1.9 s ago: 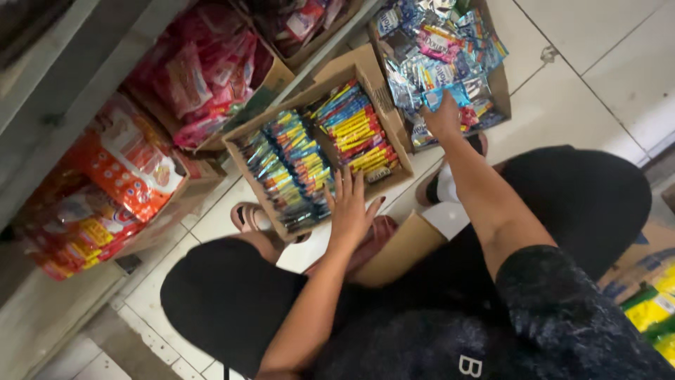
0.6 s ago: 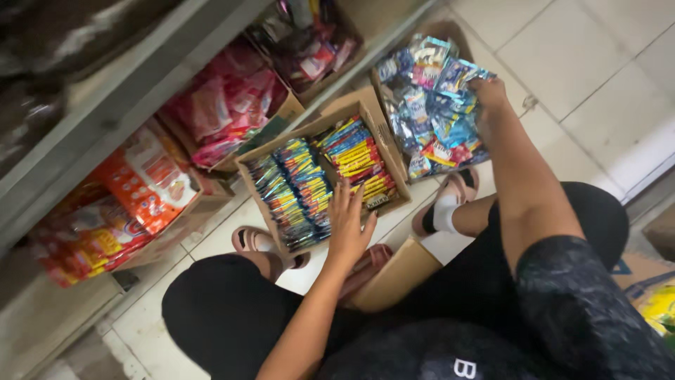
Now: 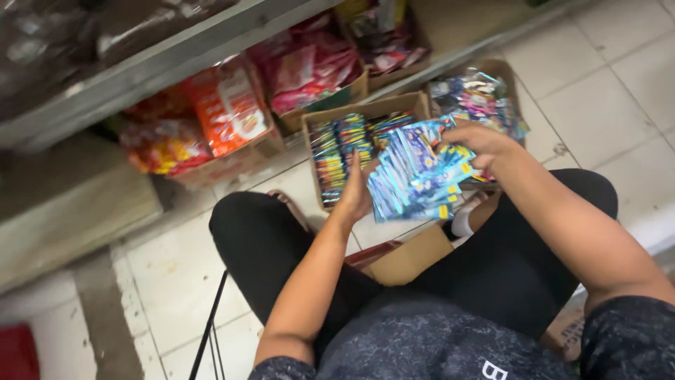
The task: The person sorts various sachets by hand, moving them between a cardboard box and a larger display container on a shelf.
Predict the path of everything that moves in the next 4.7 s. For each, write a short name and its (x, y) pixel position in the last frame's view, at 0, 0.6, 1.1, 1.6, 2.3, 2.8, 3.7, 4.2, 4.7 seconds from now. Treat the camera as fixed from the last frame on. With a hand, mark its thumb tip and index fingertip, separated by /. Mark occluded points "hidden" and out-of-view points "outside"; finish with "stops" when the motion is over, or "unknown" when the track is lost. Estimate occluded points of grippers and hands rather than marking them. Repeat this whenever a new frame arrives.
bunch of blue Molto sachets: (420, 171) (400, 190) (367, 149) (384, 127) (380, 141) (396, 141) (368, 166) (373, 161) (376, 179)
left hand: (356, 154)/(384, 157) (386, 180)/(386, 173) (352, 162)/(347, 150) (378, 162)/(361, 147) (336, 145)/(337, 132) (328, 141)/(340, 131) (317, 141)/(348, 132) (316, 157)/(352, 147) (345, 151)/(344, 132)
right hand: (442, 144)/(430, 137) (413, 181)/(393, 148) (410, 156)/(405, 131) (392, 144)/(392, 127) (407, 141)/(398, 130) (429, 139)/(417, 121) (386, 167)/(374, 164) (392, 157)/(381, 154) (393, 182)/(380, 167)

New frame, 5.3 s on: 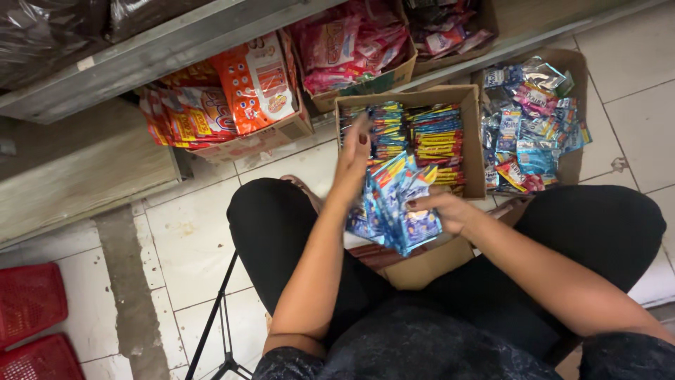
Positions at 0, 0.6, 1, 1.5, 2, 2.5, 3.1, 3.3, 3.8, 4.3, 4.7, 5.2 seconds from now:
bunch of blue Molto sachets: (393, 203) (409, 162) (416, 153) (403, 165) (402, 157) (415, 163) (404, 160) (391, 155) (396, 157) (395, 155) (429, 183) (438, 184)
left hand: (362, 137)/(361, 113) (395, 151)/(399, 142) (414, 164)/(409, 147) (393, 152)/(404, 151) (374, 145)/(405, 141) (387, 150)/(408, 147) (374, 145)/(401, 142) (357, 139)/(389, 131) (364, 141)/(396, 135) (367, 145)/(402, 143) (401, 158)/(434, 168) (413, 160)/(441, 170)
right hand: (413, 204)/(398, 198) (417, 169)/(409, 153) (419, 168)/(430, 141) (404, 188)/(422, 134) (406, 177)/(420, 129) (420, 164)/(434, 116) (404, 194)/(418, 125) (406, 224)/(415, 131) (399, 216)/(415, 140) (433, 197)/(435, 122) (482, 127)/(428, 117) (457, 130)/(422, 131)

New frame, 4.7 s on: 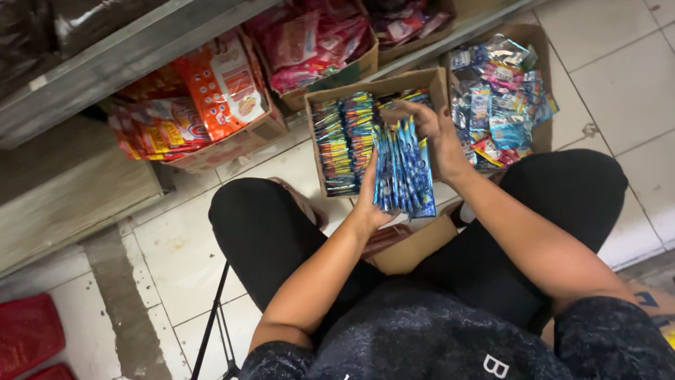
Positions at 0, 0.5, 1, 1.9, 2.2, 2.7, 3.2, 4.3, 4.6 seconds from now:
bunch of blue Molto sachets: (404, 169) (414, 170) (417, 185) (395, 173) (405, 187) (398, 189) (402, 191) (396, 173) (348, 139)
left hand: (376, 147)/(409, 154) (388, 148)/(416, 155) (393, 157)/(415, 160) (385, 161)/(374, 149) (400, 162)/(386, 147) (381, 161)/(377, 155) (377, 158)/(380, 147) (393, 154)/(393, 146) (340, 119)/(342, 114)
right hand: (446, 107)/(397, 104) (425, 114)/(392, 118) (403, 136)/(398, 135) (399, 191)/(392, 165) (410, 206)/(403, 174) (395, 195)/(393, 175) (400, 198)/(394, 179) (399, 180)/(391, 167) (372, 155)/(370, 132)

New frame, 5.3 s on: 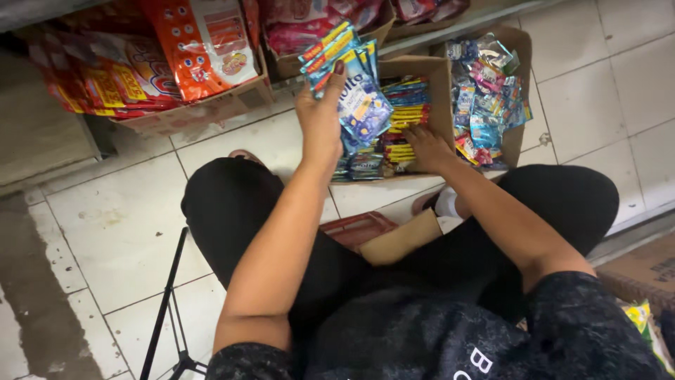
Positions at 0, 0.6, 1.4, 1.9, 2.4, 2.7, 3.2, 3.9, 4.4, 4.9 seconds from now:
bunch of blue Molto sachets: (348, 87) (349, 87) (350, 98) (347, 100) (348, 100) (345, 99) (346, 103) (360, 107) (360, 117) (361, 120)
bunch of yellow and red sachets: (402, 150) (401, 148) (485, 87) (468, 143) (485, 147) stops
bunch of multicolored Downy sachets: (407, 101) (407, 101) (407, 101) (407, 101) (401, 109) (406, 117) (408, 119) (490, 82) (490, 127) (488, 122)
left hand: (341, 73)/(340, 64) (343, 71)/(341, 62) (342, 80)/(339, 75) (341, 85)/(338, 79) (340, 88)/(338, 81) (337, 88)/(337, 84) (337, 91)/(339, 88) (352, 93)/(351, 85) (355, 103)/(349, 92) (357, 106)/(356, 99)
right hand: (408, 168)/(405, 129) (408, 169)/(400, 144) (485, 97)/(494, 70) (482, 132)/(496, 127) (384, 129)/(390, 86) (399, 130)/(397, 94) (408, 123)/(405, 103) (486, 112)/(486, 85) (482, 140)/(488, 141) (469, 141)/(490, 138)

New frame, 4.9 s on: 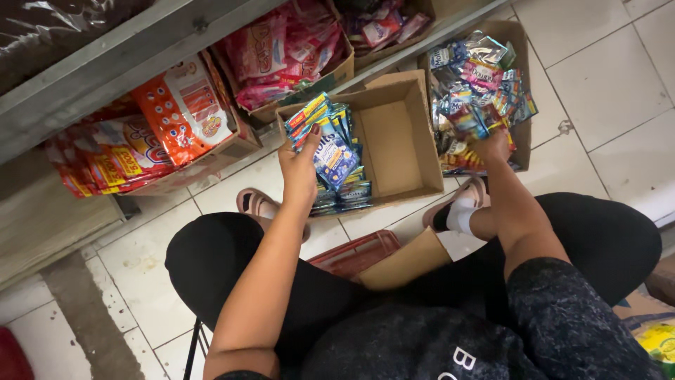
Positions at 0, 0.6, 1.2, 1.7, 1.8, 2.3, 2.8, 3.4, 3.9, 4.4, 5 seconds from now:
bunch of blue Molto sachets: (325, 144) (345, 143) (349, 150) (353, 150) (348, 143) (325, 122) (358, 129) (353, 116) (355, 127) (350, 133) (352, 152)
left hand: (317, 132)/(317, 124) (336, 128)/(338, 121) (332, 123)/(336, 115) (345, 134)/(346, 123) (327, 127)/(338, 118) (300, 112)/(318, 100) (375, 162)/(341, 116) (347, 136)/(320, 107) (363, 144)/(343, 120) (316, 121)/(346, 107) (340, 127)/(354, 117)
right hand: (466, 138)/(491, 130) (423, 100)/(422, 75) (357, 176)/(359, 142) (361, 175)/(364, 145) (360, 174)/(366, 131) (392, 139)/(354, 120) (411, 109)/(361, 108) (400, 100)/(371, 101) (395, 104)/(368, 109) (383, 115)/(382, 80) (356, 176)/(353, 109)

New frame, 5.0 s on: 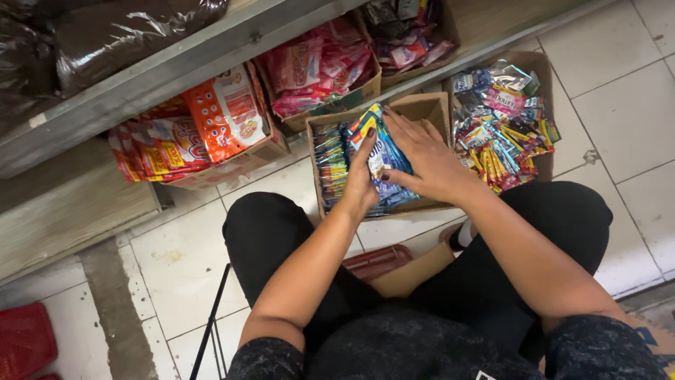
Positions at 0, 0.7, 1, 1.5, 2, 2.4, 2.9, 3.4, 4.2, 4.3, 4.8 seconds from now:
bunch of blue Molto sachets: (382, 156) (373, 142) (382, 144) (383, 155) (396, 199) (405, 171) (398, 144) (387, 133) (391, 135) stops
left hand: (371, 135)/(384, 127) (361, 129)/(362, 124) (381, 139)/(378, 128) (388, 140)/(388, 138) (409, 185)/(401, 182) (407, 171)/(396, 159) (417, 192)/(404, 174) (414, 195)/(403, 177) (412, 198)/(401, 180) stops
right hand: (386, 176)/(386, 116) (431, 128)/(386, 129) (429, 125)/(389, 131) (401, 154)/(413, 93) (409, 196)/(412, 177) (414, 164)/(413, 154) (412, 137)/(412, 135) (394, 131)/(393, 115) (391, 142)/(421, 114) (391, 145)/(422, 118) (393, 146)/(399, 124)

